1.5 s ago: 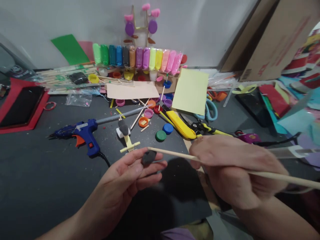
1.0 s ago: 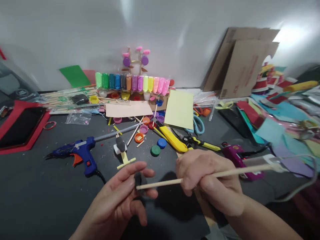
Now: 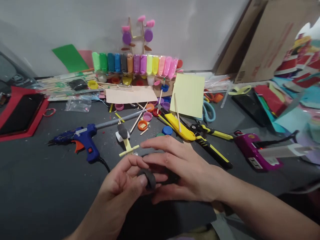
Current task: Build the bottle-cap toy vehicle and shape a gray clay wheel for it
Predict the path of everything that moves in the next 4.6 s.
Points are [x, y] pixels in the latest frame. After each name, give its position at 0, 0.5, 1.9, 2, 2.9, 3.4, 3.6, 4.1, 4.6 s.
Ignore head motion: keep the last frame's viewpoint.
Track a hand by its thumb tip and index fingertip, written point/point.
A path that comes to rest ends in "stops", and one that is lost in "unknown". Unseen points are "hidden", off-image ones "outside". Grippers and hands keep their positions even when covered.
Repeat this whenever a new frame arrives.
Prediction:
gray clay wheel: [147, 180] [148, 182] [147, 173] [147, 173] [151, 171] [145, 174] stops
left hand: [153, 171]/[150, 170] [153, 164]/[157, 155] [155, 175]/[159, 151] [158, 176]/[159, 152] [142, 166]/[152, 155] [154, 175]/[157, 160] [154, 182]/[155, 162] [150, 171]/[156, 155] [148, 167]/[151, 160]
right hand: [149, 201]/[143, 162] [149, 191]/[137, 167] [157, 174]/[148, 170] [159, 176]/[148, 171] [159, 179]/[151, 172] [153, 183]/[148, 176] [152, 185]/[147, 177] [151, 191]/[145, 173] [148, 184]/[146, 164]

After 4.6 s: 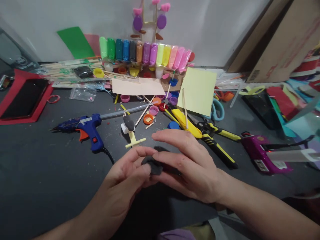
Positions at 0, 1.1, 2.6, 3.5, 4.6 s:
gray clay wheel: [153, 165] [152, 169] [153, 171] [154, 172] [153, 168]
left hand: [157, 160]/[161, 153] [161, 162]/[162, 161] [161, 162]/[166, 155] [155, 164]/[167, 159] [159, 170]/[165, 156]
right hand: [156, 177]/[155, 158] [154, 178]/[149, 160] [164, 181]/[152, 160] [167, 185]/[152, 158] [160, 176]/[155, 165]

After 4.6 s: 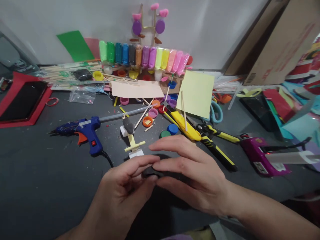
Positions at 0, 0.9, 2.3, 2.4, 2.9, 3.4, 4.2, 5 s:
gray clay wheel: [151, 173] [156, 171] [145, 167] [146, 167] [148, 170] [150, 172] [147, 168] [148, 170]
left hand: [158, 174]/[164, 159] [159, 175]/[170, 153] [153, 160]/[162, 157] [153, 161]/[162, 157] [157, 161]/[165, 166] [158, 164]/[168, 168] [155, 160]/[164, 156] [155, 162]/[161, 159]
right hand: [159, 181]/[154, 169] [159, 180]/[156, 170] [156, 179]/[147, 159] [157, 180]/[146, 158] [153, 189]/[144, 153] [148, 210]/[141, 148] [149, 207]/[144, 145] [152, 185]/[145, 153]

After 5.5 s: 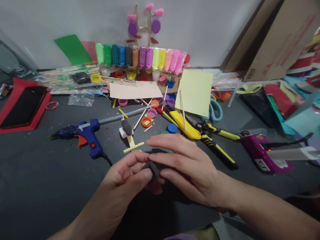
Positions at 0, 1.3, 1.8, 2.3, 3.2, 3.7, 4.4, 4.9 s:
left hand: [155, 164]/[159, 166] [155, 171]/[157, 168] [157, 175]/[159, 170] [155, 168]/[158, 170] [154, 161]/[161, 166] stops
right hand: [162, 174]/[148, 159] [156, 177]/[157, 169] [158, 167]/[156, 167] [159, 172]/[153, 165] [146, 206]/[141, 148] [144, 211]/[139, 149] [147, 213]/[139, 151] [150, 213]/[140, 150]

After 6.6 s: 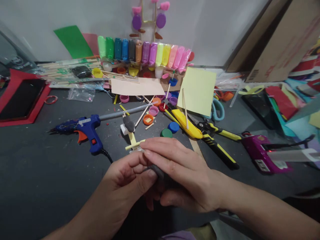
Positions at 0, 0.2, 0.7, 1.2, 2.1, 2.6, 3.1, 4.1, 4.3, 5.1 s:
left hand: [163, 166]/[165, 174] [161, 164]/[162, 174] [162, 165]/[169, 172] [160, 168]/[163, 178] [161, 161]/[169, 171] [159, 164]/[163, 168] [158, 163]/[163, 155] [160, 162]/[167, 158] [162, 165]/[167, 168] [165, 168]/[170, 165]
right hand: [161, 211]/[142, 157] [158, 211]/[143, 154] [156, 205]/[143, 151] [152, 200]/[142, 152] [153, 201]/[143, 150] [148, 206]/[142, 147] [143, 204]/[142, 144] [146, 206]/[142, 144] [147, 204]/[144, 143] [152, 218]/[142, 154]

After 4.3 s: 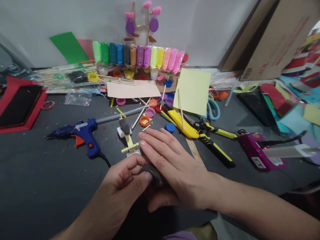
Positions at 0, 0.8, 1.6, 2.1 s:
gray clay wheel: [151, 174] [150, 174] [152, 178] [154, 180]
left hand: [157, 166]/[162, 169] [159, 169]/[165, 166] [160, 170]/[165, 180] [162, 175]/[168, 180]
right hand: [143, 206]/[139, 145] [148, 219]/[137, 156] [149, 223]/[137, 154] [150, 233]/[136, 159]

